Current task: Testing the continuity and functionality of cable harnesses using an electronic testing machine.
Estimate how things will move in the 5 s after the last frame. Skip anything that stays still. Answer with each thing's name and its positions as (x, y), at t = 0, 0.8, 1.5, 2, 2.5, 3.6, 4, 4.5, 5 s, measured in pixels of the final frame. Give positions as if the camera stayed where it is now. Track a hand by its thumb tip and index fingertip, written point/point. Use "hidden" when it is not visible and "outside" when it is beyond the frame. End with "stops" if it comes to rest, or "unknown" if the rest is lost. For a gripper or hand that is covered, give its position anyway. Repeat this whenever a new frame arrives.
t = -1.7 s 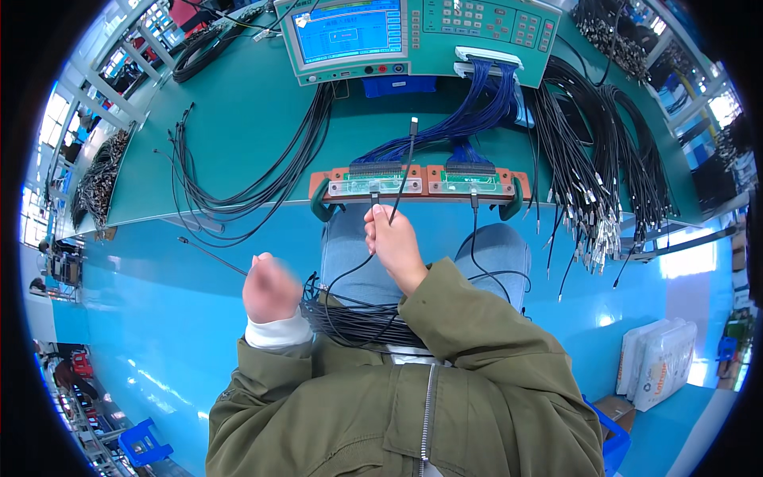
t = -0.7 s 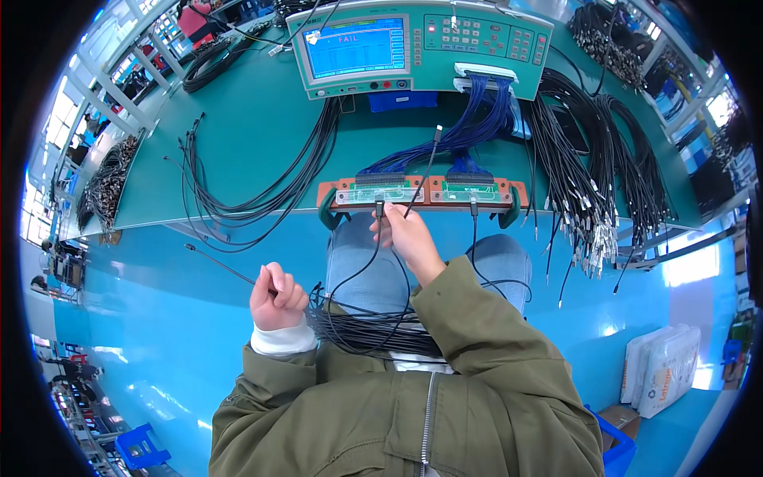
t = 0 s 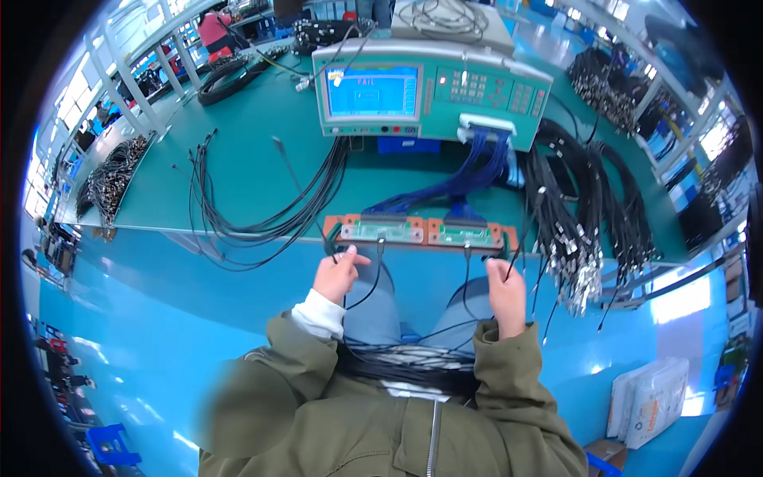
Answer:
black cable with connectors: (411, 342) (413, 350) (653, 55) hidden outside outside outside hidden hidden
black cable with connectors: (411, 372) (406, 377) (482, 178) outside (327, 5) (351, 41) (343, 33) (388, 3) (509, 226)
left hand: (351, 247)/(364, 263) (401, 280)/(416, 275) (290, 218)/(306, 217) (331, 211)/(342, 220) (326, 211)/(342, 218) unknown
right hand: (491, 266)/(489, 269) (420, 299)/(418, 294) unknown

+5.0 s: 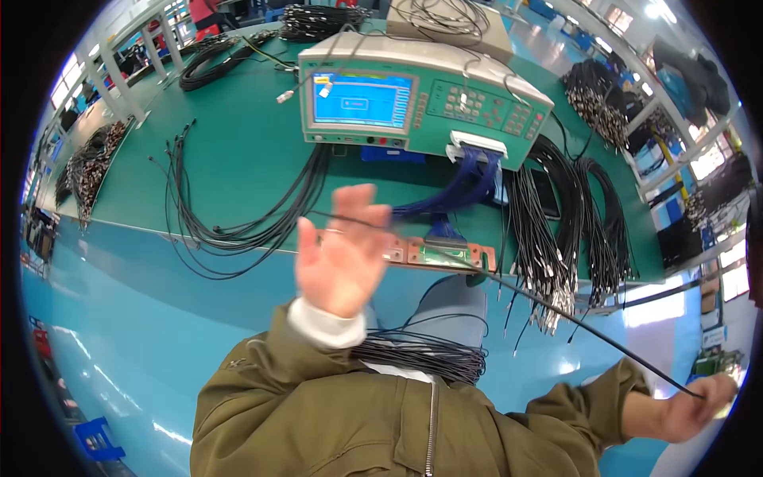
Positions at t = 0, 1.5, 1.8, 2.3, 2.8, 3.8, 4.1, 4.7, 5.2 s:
black cable with connectors: (513, 287) (435, 330) (432, 329) (426, 335) (427, 336) (375, 350) stops
black cable with connectors: hidden hidden hidden hidden hidden (231, 268) (224, 258) (271, 306) (395, 347)
black cable with connectors: hidden hidden hidden hidden hidden hidden hidden (266, 302) (283, 312)
left hand: (314, 221)/(355, 197) (365, 271)/(372, 279) (368, 267)/(375, 275) (359, 265)/(367, 274) (357, 265)/(364, 274) (219, 260)/(243, 275) (219, 252)/(238, 264) (251, 277)/(263, 279) (206, 262)/(205, 266)

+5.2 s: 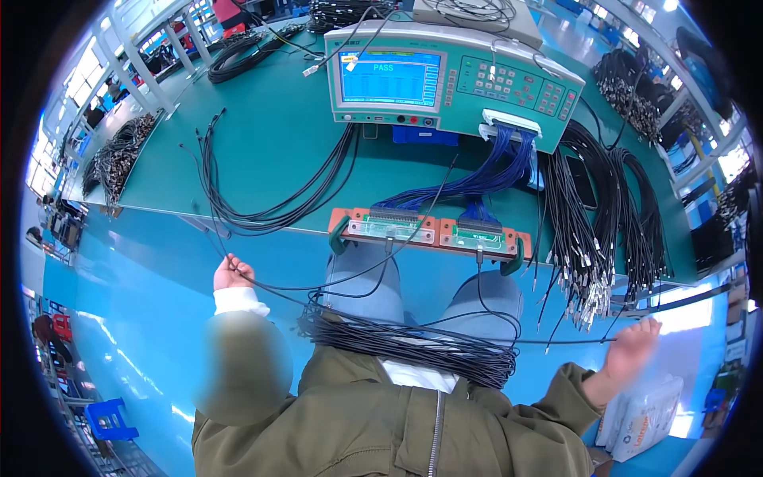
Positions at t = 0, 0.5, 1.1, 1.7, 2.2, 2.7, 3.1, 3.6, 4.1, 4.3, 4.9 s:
black cable with connectors: (417, 332) (422, 380) (412, 386) (416, 386) (415, 383) (417, 384) (416, 386) (421, 393) stops
black cable with connectors: (298, 289) (307, 277) (307, 277) (307, 277) (307, 277) (307, 277) (307, 277) (307, 277) (307, 277) (307, 277) (299, 258)
left hand: (229, 253)/(228, 257) (208, 276)/(220, 277) (359, 272)/(364, 272) (384, 239)/(392, 249) (388, 254)/(393, 266) (386, 248)/(393, 258) (384, 246)/(390, 256) (373, 272)/(379, 272) (222, 296)/(228, 293) (225, 262)/(246, 262) (266, 240)/(272, 234)
right hand: (660, 324)/(654, 337) (664, 355)/(661, 346) (492, 256)/(477, 269) (477, 267)/(469, 280) (478, 264)/(469, 273) (483, 257)/(471, 268) (480, 258)/(469, 272) (532, 330)/(525, 322) (584, 377)/(584, 370) (603, 373)/(609, 356) (324, 350)/(323, 310)

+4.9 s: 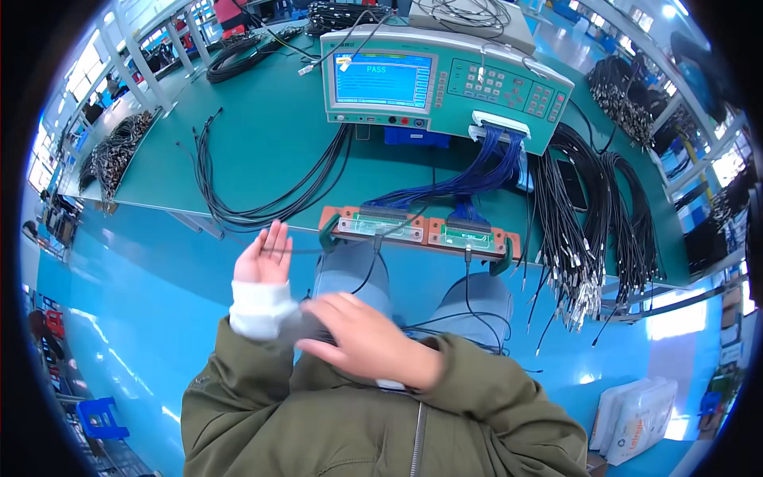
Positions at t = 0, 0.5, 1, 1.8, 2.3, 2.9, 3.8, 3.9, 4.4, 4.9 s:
black cable with connectors: (459, 315) (459, 315) (459, 315) (459, 315) (459, 315) (459, 315) (410, 377) stops
black cable with connectors: (286, 252) (256, 124) (309, 101) (401, 339) (547, 220) (549, 279) (416, 321) stops
left hand: (257, 238)/(263, 232) (224, 154)/(238, 155) (214, 135)/(225, 129) (171, 241)/(178, 253) (558, 296)/(555, 286) (372, 235)/(397, 259) (350, 253)/(359, 267) (353, 253)/(362, 264) (372, 255)/(384, 264) (368, 254)/(378, 266)
right hand: (310, 344)/(309, 304) (233, 324)/(241, 315) (366, 319)/(325, 284) (651, 342)/(649, 337) (626, 113)/(623, 105) (704, 241)/(706, 223) (467, 263)/(456, 267) (465, 262)/(454, 266) (464, 262)/(454, 271) (463, 264)/(454, 273)

